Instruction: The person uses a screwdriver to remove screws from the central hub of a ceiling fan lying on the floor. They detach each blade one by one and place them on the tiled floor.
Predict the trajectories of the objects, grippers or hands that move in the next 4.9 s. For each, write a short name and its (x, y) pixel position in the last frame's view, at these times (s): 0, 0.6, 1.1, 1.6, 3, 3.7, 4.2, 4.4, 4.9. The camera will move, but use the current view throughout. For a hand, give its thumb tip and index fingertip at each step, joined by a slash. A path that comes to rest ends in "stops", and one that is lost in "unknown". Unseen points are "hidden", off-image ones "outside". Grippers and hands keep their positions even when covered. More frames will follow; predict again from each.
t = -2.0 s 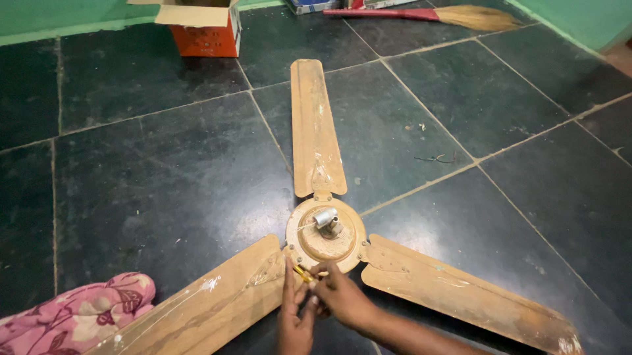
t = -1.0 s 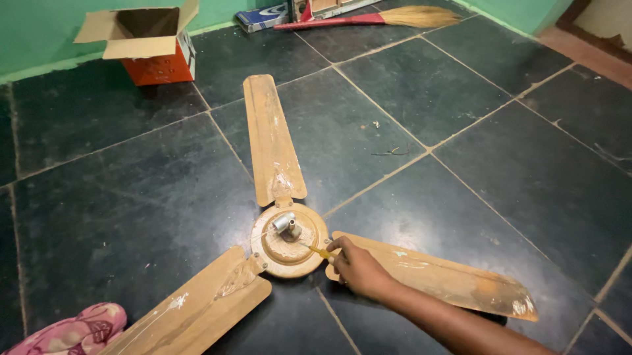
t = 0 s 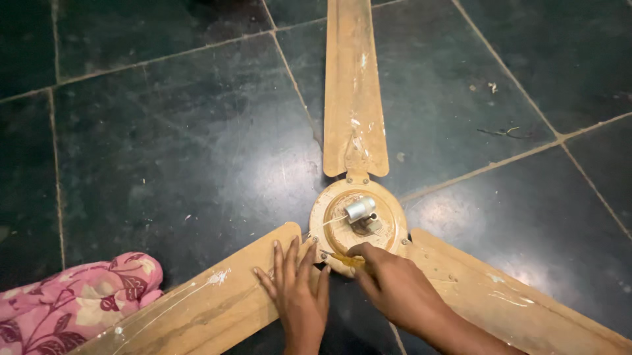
yellow-handled screwdriver: (344, 259) (394, 219) (397, 216) (359, 263) (340, 262) hidden hidden hidden hidden
left hand: (326, 267)/(313, 245) (319, 266)/(316, 251) (328, 273)/(328, 256) (325, 272)/(321, 254) (313, 275)/(314, 261) (316, 265)/(316, 255) (333, 285)/(306, 235) (329, 282)/(307, 235) (326, 283)/(310, 234)
right hand: (359, 272)/(357, 255) (412, 235)/(399, 213) (420, 230)/(402, 223) (378, 275)/(375, 256) (346, 267)/(353, 256) (319, 279)/(324, 269) (324, 257)/(347, 269) (340, 251)/(355, 254) (322, 258)/(346, 252)

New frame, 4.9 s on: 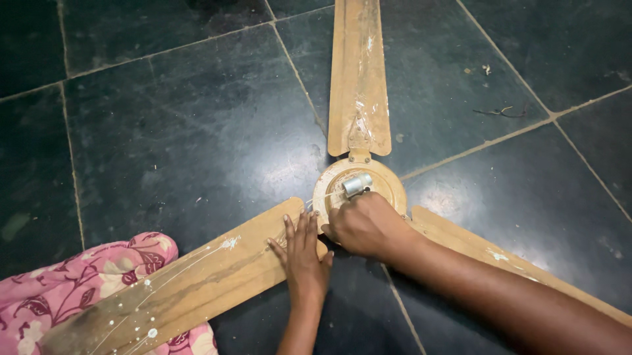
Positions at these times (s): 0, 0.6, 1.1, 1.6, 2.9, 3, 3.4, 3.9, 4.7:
left hand: (331, 257)/(314, 211) (329, 256)/(315, 213) (321, 245)/(321, 228) (325, 240)/(323, 237) (321, 242)/(322, 227) (324, 240)/(323, 226) (325, 236)/(318, 218) stops
right hand: (327, 228)/(349, 223) (333, 239)/(346, 227) (325, 245)/(335, 232) (329, 240)/(330, 240) (327, 248)/(327, 235) (327, 244)/(334, 229) (342, 237)/(331, 226) (333, 255)/(324, 252) (348, 234)/(335, 224)

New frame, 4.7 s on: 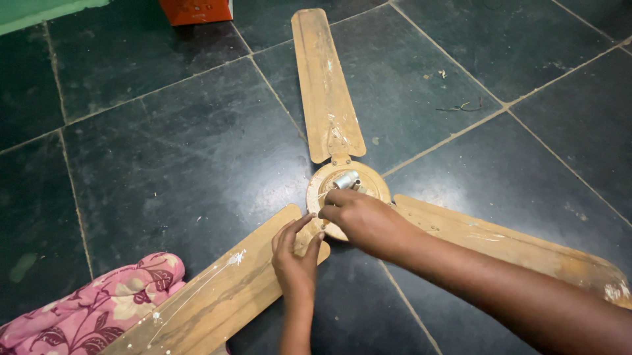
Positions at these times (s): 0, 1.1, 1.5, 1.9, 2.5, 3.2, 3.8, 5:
left hand: (321, 236)/(310, 221) (338, 245)/(332, 220) (332, 240)/(325, 217) (306, 232)/(297, 222) (322, 232)/(316, 217) (311, 229)/(304, 211) (328, 236)/(320, 220) (327, 234)/(318, 219)
right hand: (338, 225)/(326, 217) (334, 223)/(328, 220) (332, 219)/(332, 207) (333, 220)/(329, 216) (334, 245)/(328, 238) (337, 223)/(331, 216) (333, 242)/(325, 231) (329, 236)/(334, 223)

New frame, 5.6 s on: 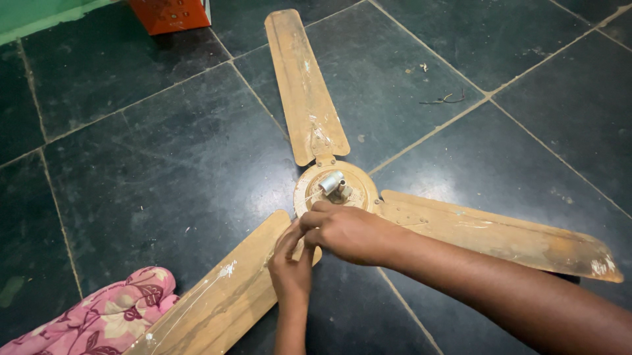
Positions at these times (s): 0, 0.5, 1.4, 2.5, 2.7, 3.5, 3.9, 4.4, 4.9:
yellow-handled screwdriver: hidden hidden (302, 233) (280, 237) (278, 238) (276, 240) (268, 248) (283, 261) (276, 289)
small metal screw: hidden hidden (314, 230) hidden hidden (348, 274) (350, 280) stops
left hand: (312, 238)/(302, 223) (312, 242)/(300, 222) (310, 233)/(300, 227) (289, 235)/(281, 235) (282, 235)/(277, 235) (280, 234)/(274, 234) (269, 244)/(261, 243) (284, 256)/(276, 256) (282, 287)/(273, 283)
right hand: (320, 246)/(311, 242) (324, 239)/(309, 226) (326, 223)/(321, 219) (334, 223)/(332, 214) (355, 237)/(354, 234) (347, 271)/(355, 261) (324, 244)/(318, 232) (333, 248)/(327, 240) (344, 247)/(346, 242)

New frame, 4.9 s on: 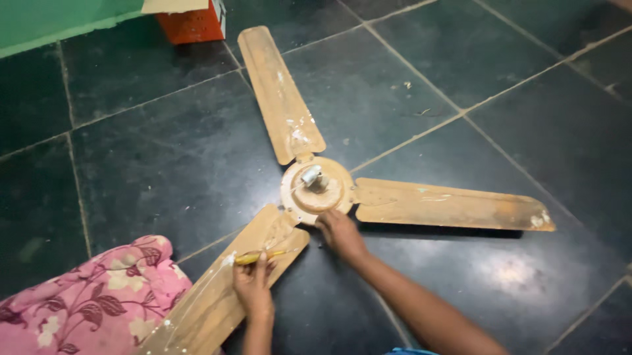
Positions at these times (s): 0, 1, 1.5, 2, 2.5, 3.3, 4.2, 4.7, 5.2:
yellow-handled screwdriver: (257, 257) (252, 277) (265, 271) (307, 237) (316, 198) (298, 196) hidden hidden hidden
left hand: (262, 256)/(255, 252) (256, 279)/(246, 270) (271, 273)/(263, 264) (314, 235)/(309, 223) (291, 224)/(282, 208) (310, 253)/(285, 208) (311, 252)/(286, 210) stops
right hand: (318, 226)/(320, 222) (320, 255)/(317, 249) (300, 257)/(302, 246) (316, 228)/(316, 219) (324, 197)/(327, 190) (304, 200)/(306, 192) (283, 198)/(293, 194) (293, 200)/(296, 197) (294, 206)/(299, 204)

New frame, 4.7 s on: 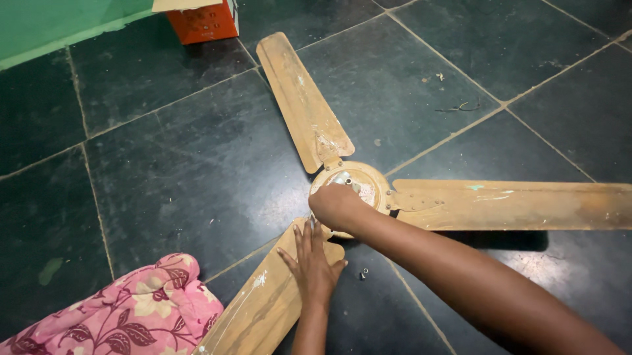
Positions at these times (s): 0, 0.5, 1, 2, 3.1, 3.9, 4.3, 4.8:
right hand: (324, 212)/(327, 209) (326, 218)/(331, 216) (320, 219)/(325, 215) (320, 202)/(341, 201) (318, 197)/(334, 192) (321, 215)/(316, 213) (321, 214)/(310, 201) (323, 200)/(326, 193)

